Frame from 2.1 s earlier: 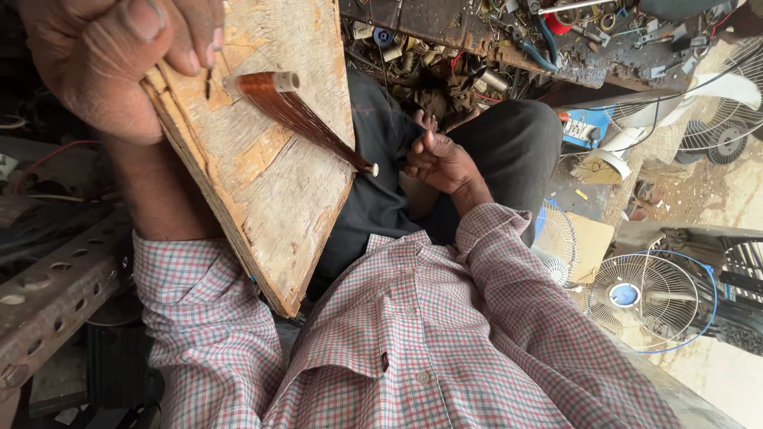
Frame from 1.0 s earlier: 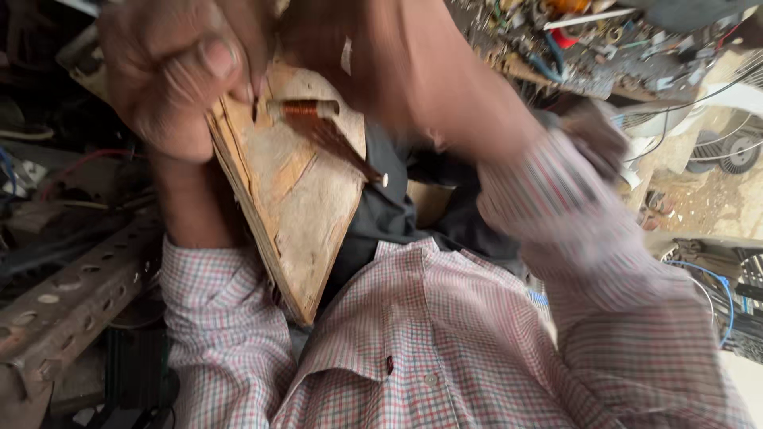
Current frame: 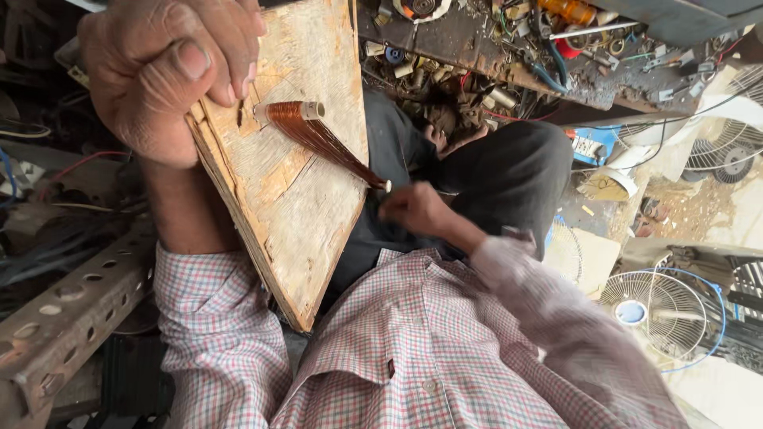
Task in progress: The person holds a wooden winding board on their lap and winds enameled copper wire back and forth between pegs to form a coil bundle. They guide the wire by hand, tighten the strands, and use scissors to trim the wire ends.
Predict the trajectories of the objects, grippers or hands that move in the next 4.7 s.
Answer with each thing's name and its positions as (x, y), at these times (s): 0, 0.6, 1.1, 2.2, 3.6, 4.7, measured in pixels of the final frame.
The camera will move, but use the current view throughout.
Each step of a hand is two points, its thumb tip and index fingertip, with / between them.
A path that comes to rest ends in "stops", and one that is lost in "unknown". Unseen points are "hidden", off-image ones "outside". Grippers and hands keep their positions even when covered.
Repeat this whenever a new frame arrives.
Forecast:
plywood winding board with pegs: (292, 161) (299, 162) (284, 160) (298, 160) (308, 164) (304, 164)
left hand: (194, 56)/(219, 95) (197, 67)/(223, 102) (158, 52)/(193, 87) (202, 42)/(227, 85) (239, 53)/(253, 92) (220, 55)/(240, 94)
right hand: (381, 210)/(379, 205) (387, 149)/(390, 145) (418, 155)/(410, 170) (380, 245)/(376, 243) (380, 215)/(371, 200) (377, 233)/(376, 228)

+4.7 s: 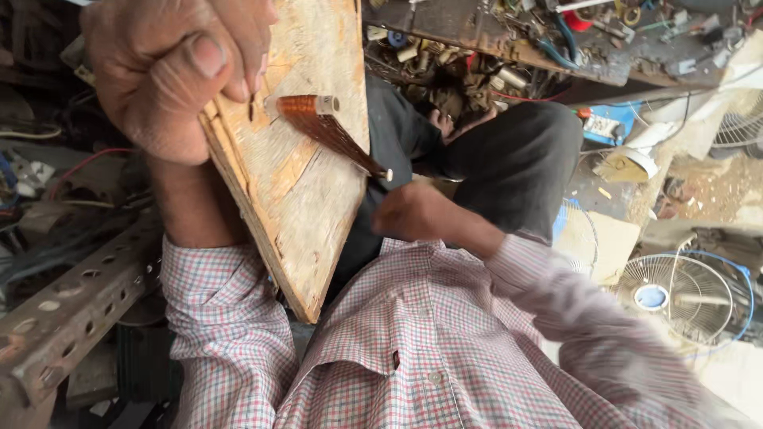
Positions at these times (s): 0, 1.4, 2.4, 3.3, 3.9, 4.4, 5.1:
plywood winding board with pegs: (296, 157) (315, 154) (312, 161) (325, 159) (323, 156) (322, 147) (304, 151)
copper wire coil: (330, 133) (343, 137) (339, 136) (350, 137) (345, 133) (339, 133) (327, 134)
left hand: (202, 51)/(230, 89) (230, 58)/(245, 92) (241, 65)/(245, 102) (263, 59)/(265, 95) (250, 43)/(266, 86) (242, 43)/(257, 85) (196, 39)/(225, 77)
right hand: (383, 222)/(382, 217) (386, 246)/(382, 242) (386, 153)/(383, 151) (389, 234)/(386, 227) (388, 225)/(384, 222) (379, 160)/(374, 159) (394, 172)/(395, 173)

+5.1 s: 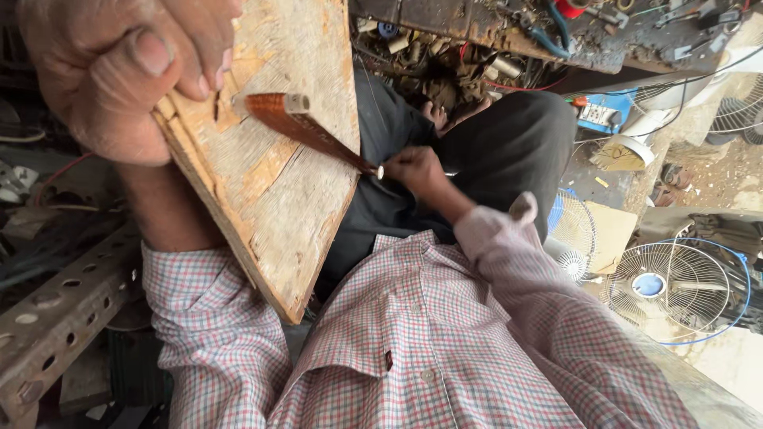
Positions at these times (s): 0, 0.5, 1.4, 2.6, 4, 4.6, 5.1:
plywood winding board with pegs: (277, 155) (281, 174) (277, 159) (276, 170) (284, 161) (279, 163) (286, 164)
left hand: (149, 45)/(190, 82) (183, 62)/(211, 102) (176, 57)/(211, 94) (190, 59)/(218, 98) (177, 44)/(209, 88) (170, 52)/(203, 94) (197, 70)/(219, 106)
right hand: (383, 167)/(385, 167) (355, 71)/(360, 73) (374, 207)/(373, 202) (374, 171)/(366, 164) (377, 205)/(375, 200) (372, 188)/(371, 186) (367, 142)/(379, 133)

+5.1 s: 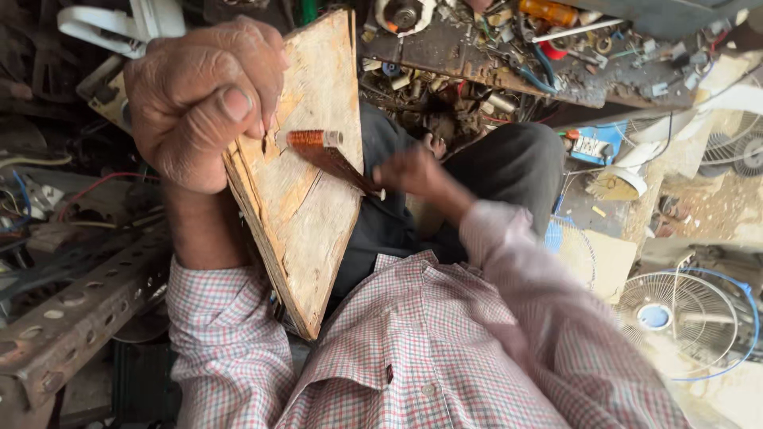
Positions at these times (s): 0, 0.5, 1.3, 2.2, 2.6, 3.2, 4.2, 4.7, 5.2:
plywood winding board with pegs: (300, 176) (310, 181) (309, 181) (304, 181) (300, 177) (291, 171) hidden hidden (306, 133)
copper wire coil: (330, 161) (336, 164) (332, 162) (335, 159) (332, 160) (320, 151) (304, 156) (298, 157) (296, 154)
left hand: (237, 99)/(247, 129) (251, 100)/(257, 130) (240, 99)/(251, 132) (248, 86)/(261, 122) (227, 85)/(245, 123) (198, 64)/(229, 98) unknown
right hand: (370, 170)/(382, 162) (355, 112)/(356, 104) (370, 158)/(378, 156) (382, 249)/(375, 244) (373, 178)/(379, 184) (385, 180)/(386, 185) unknown

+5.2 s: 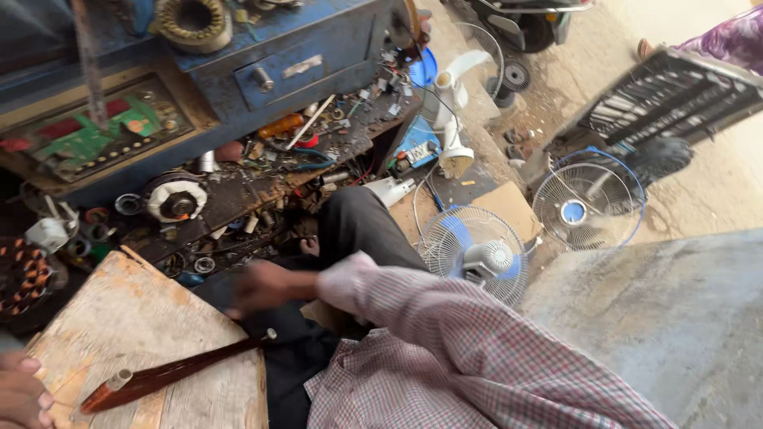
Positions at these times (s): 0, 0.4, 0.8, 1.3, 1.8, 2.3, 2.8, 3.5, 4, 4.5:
plywood winding board with pegs: (155, 357) (146, 346) (152, 361) (154, 358) (159, 360) (169, 369) (145, 347) (143, 365) (122, 417) (112, 413)
copper wire coil: (169, 374) (172, 372) (175, 369) (177, 364) (183, 365) (187, 360) (161, 365) (135, 372) (178, 358) (193, 343)
left hand: (34, 428)/(50, 420) (53, 422)/(65, 418) (4, 419)/(34, 424) (5, 417)/(35, 421) (3, 417)/(41, 425) (12, 410)/(48, 414) (15, 410)/(46, 410) (36, 415)/(59, 402) outside/(55, 405) outside/(48, 406)
right hand: (219, 320)/(239, 309) (165, 408)/(151, 395) (290, 372)/(288, 367) (246, 326)/(248, 320) (186, 304)/(196, 293) (157, 330)/(144, 324) (230, 402)/(230, 391) (233, 373)/(239, 356) (292, 383)/(287, 380) (282, 325)/(279, 323)

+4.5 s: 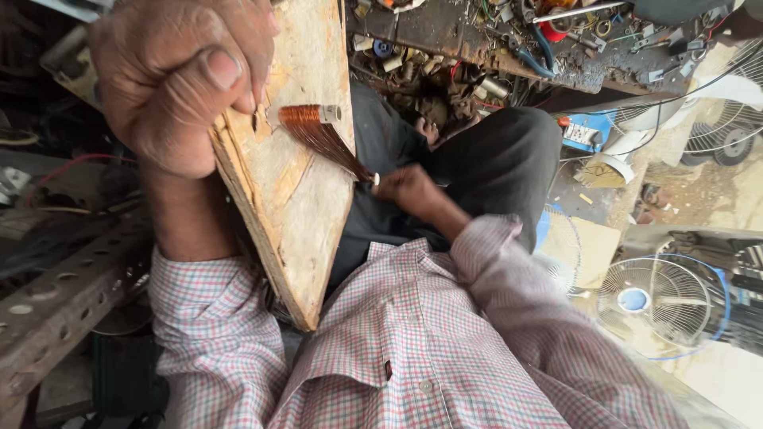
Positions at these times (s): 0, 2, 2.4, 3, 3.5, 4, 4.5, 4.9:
plywood winding board with pegs: (292, 164) (357, 148) (253, 239) (207, 337) (432, 155) (416, 182) (406, 174) (406, 174)
copper wire coil: (323, 139) (321, 152) (325, 153) (323, 139) (444, 174) (442, 191) (432, 197) (454, 193)
left hand: (222, 61)/(239, 102) (189, 114)/(197, 106) (226, 99)/(235, 128) (26, 127)/(136, 141) (261, 153)/(287, 171) (313, 188)/(312, 180) (298, 225)/(301, 229) (302, 237)/(303, 237)
right hand: (368, 181)/(366, 177) (344, 256)/(351, 248) (364, 166)/(376, 164) (431, 65)/(448, 70) (559, 122)/(557, 129) (563, 155)/(559, 152) (482, 166)/(483, 156) (349, 208)/(349, 201)

